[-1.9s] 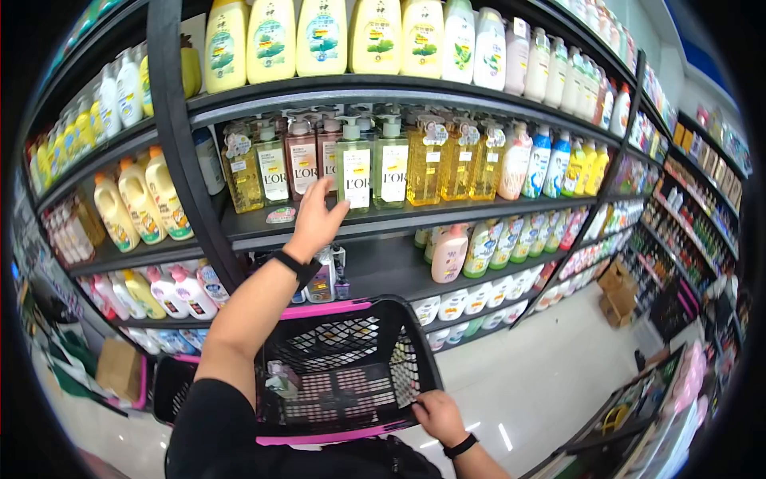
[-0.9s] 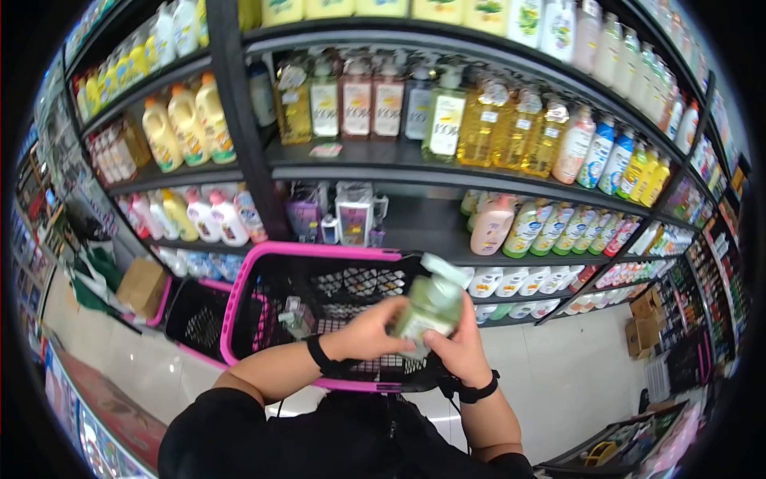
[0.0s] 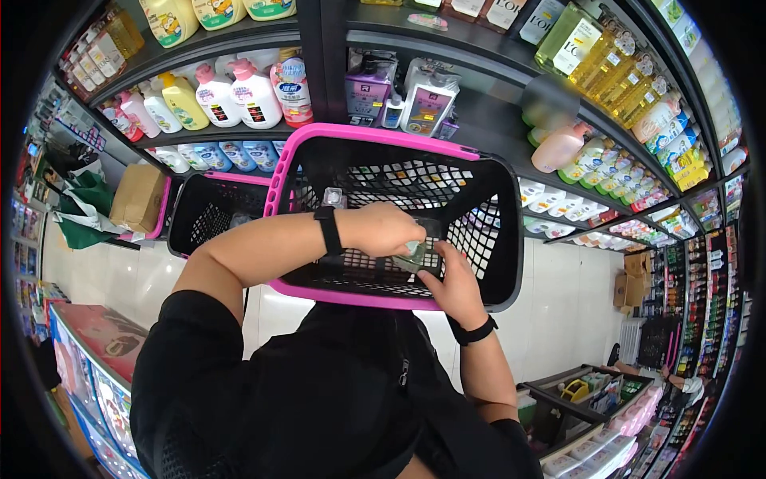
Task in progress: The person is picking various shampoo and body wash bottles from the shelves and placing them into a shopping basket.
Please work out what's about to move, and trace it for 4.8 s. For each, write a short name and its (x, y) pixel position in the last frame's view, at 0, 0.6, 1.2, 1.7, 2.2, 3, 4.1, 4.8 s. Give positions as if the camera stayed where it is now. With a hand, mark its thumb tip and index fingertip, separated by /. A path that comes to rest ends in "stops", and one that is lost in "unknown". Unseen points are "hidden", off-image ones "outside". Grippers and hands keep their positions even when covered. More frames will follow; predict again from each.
green L'Oreal pump bottle: (418, 245) (334, 239) (332, 229) (344, 220) stops
green L'Oreal pump bottle: (569, 40) (569, 40) (569, 40) (569, 40) (568, 38) (513, 250) (404, 260) (340, 251)
left hand: (404, 254)/(410, 241) (328, 236)/(329, 233) (319, 231)/(318, 230) (523, 94)/(518, 80) (575, 54)/(556, 33) (500, 262)/(502, 223) (387, 255)/(392, 241) (326, 248)/(334, 243)
right hand: (423, 274)/(438, 245) (414, 282)/(421, 272) (420, 288)/(426, 279) (482, 296)/(485, 286) (499, 289)/(495, 278) (510, 251)/(514, 222) (406, 277)/(421, 242) (416, 280)/(432, 258)

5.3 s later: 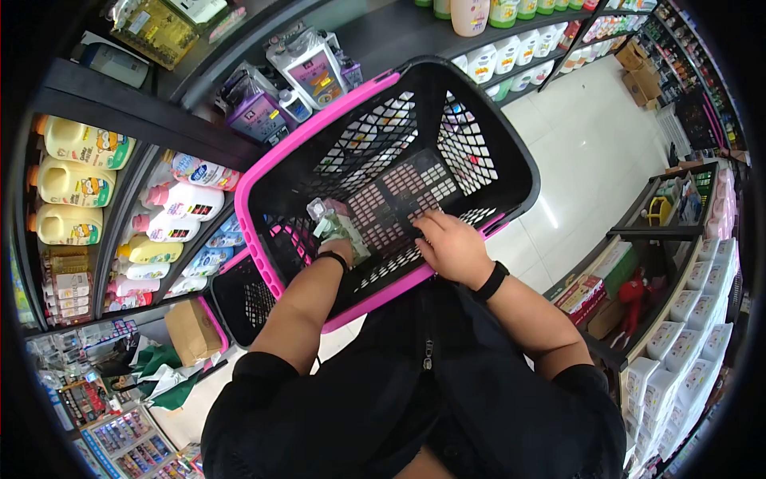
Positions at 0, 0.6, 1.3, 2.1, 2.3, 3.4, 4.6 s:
clear amber bottle with round tag: outside outside outside outside (459, 100) (382, 240) (359, 261)
left hand: (346, 253)/(344, 250) (347, 261)/(343, 253) (377, 220)/(348, 209) (445, 200)/(400, 170) (541, 145)/(447, 77) (370, 294)/(346, 223) (353, 276)/(351, 267)
right hand: (421, 242)/(419, 223) (446, 237)/(436, 218) outside (474, 16)/outside (480, 159)/(482, 76) (399, 257)/(394, 214) (409, 250)/(405, 230)

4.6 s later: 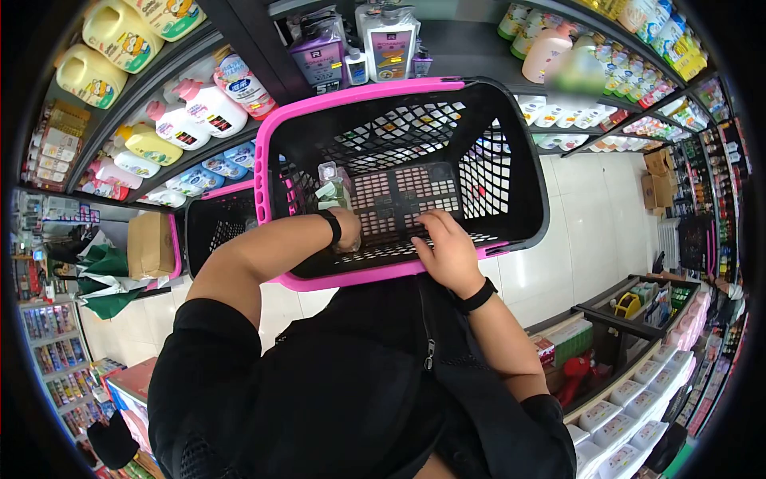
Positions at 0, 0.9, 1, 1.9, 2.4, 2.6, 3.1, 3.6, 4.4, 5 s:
clear amber bottle with round tag: outside outside outside outside outside outside outside outside (492, 143) (400, 181)
left hand: (340, 248)/(340, 239) (341, 258)/(342, 243) (339, 257)/(349, 242) (371, 224)/(353, 226) (482, 241)/(471, 214) (458, 262)/(446, 242) (453, 250)/(443, 246) (448, 251)/(438, 245) (517, 136)/(483, 85) (400, 191)/(402, 176)
right hand: (418, 239)/(423, 219) (417, 250)/(421, 234) (416, 248)/(420, 234) (578, 125)/(577, 107) outside outside outside outside (500, 181)/(519, 126) (465, 255)/(457, 220)

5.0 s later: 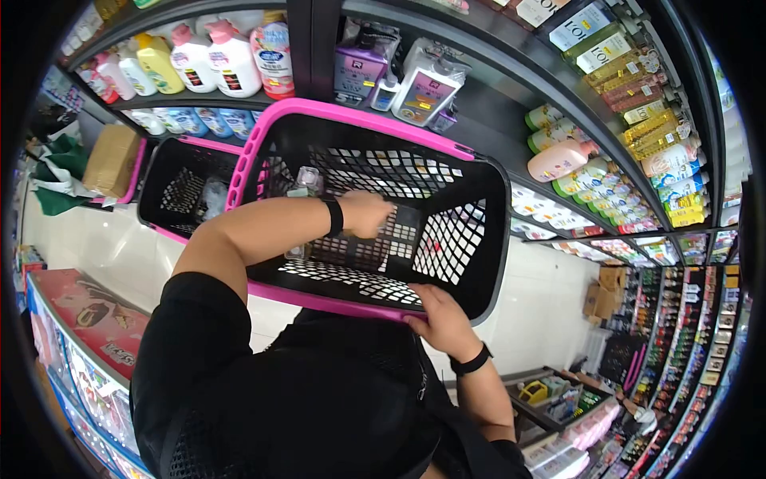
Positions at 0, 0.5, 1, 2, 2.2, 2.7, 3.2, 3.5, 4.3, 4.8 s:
clear amber bottle with round tag: (373, 219) (336, 185) stops
clear amber bottle with round tag: (657, 135) (657, 135) (657, 135) (661, 133) (660, 127) (611, 190) (513, 277) (449, 276) (374, 255) (338, 222)
left hand: (371, 232)/(378, 217) (333, 182)/(343, 173) (340, 186)/(347, 177) (425, 299)/(419, 272) (424, 308)/(419, 282) (600, 260)/(604, 196) (537, 309)/(547, 248) (451, 315)/(468, 182) (370, 259)/(389, 240) (335, 225)/(345, 218)
right hand: (408, 319)/(414, 286) (410, 296)/(421, 285) (413, 298)/(423, 287) (646, 136)/(666, 159) (643, 132)/(662, 153) (602, 237)/(624, 212) (524, 311)/(540, 253) (448, 309)/(472, 245) (401, 301)/(412, 267) (422, 307)/(430, 298)

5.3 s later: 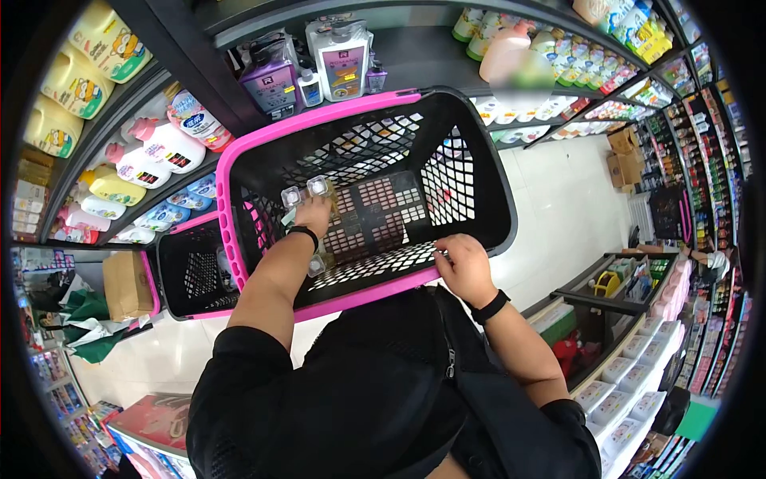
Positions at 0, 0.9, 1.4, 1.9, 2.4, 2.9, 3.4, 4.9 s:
white and peach pump bottle: outside outside outside outside outside outside (563, 127) (336, 235)
left hand: (322, 215)/(326, 204) (320, 205)/(320, 199) (348, 203)/(335, 182) (467, 242)/(442, 223) (455, 244)/(441, 246) (459, 241)/(445, 242) (456, 221)/(444, 209) (333, 236)/(334, 224)
right hand: (438, 256)/(440, 249) (441, 260)/(444, 255) (544, 176)/(540, 168) (609, 13)/(626, 14) outside/(602, 1) outside (566, 170)/(566, 133) (451, 251)/(453, 233)

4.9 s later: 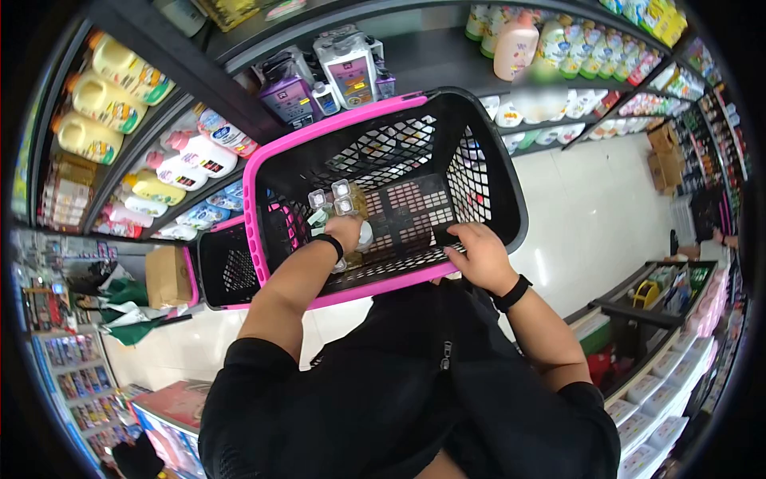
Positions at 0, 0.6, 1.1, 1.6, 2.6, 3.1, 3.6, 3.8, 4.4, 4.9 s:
blue and white pump bottle: outside outside outside outside outside (635, 1) (541, 114) (439, 184) (371, 238) (378, 231)
left hand: (353, 235)/(354, 224) (351, 232)/(352, 218) (382, 207)/(372, 188) (535, 228)/(518, 204) (548, 238)/(525, 217) (546, 220)/(526, 199) (547, 196)/(536, 131) (465, 237)/(387, 146) (358, 263)/(329, 187) (351, 245)/(360, 202)
right hand: (450, 250)/(453, 231) (449, 250)/(453, 244) (493, 232)/(484, 212) (626, 18)/(644, 15) outside (623, 23)/(639, 17) (528, 196)/(552, 116) (446, 245)/(485, 162) (402, 264)/(392, 206) (400, 256)/(398, 207)

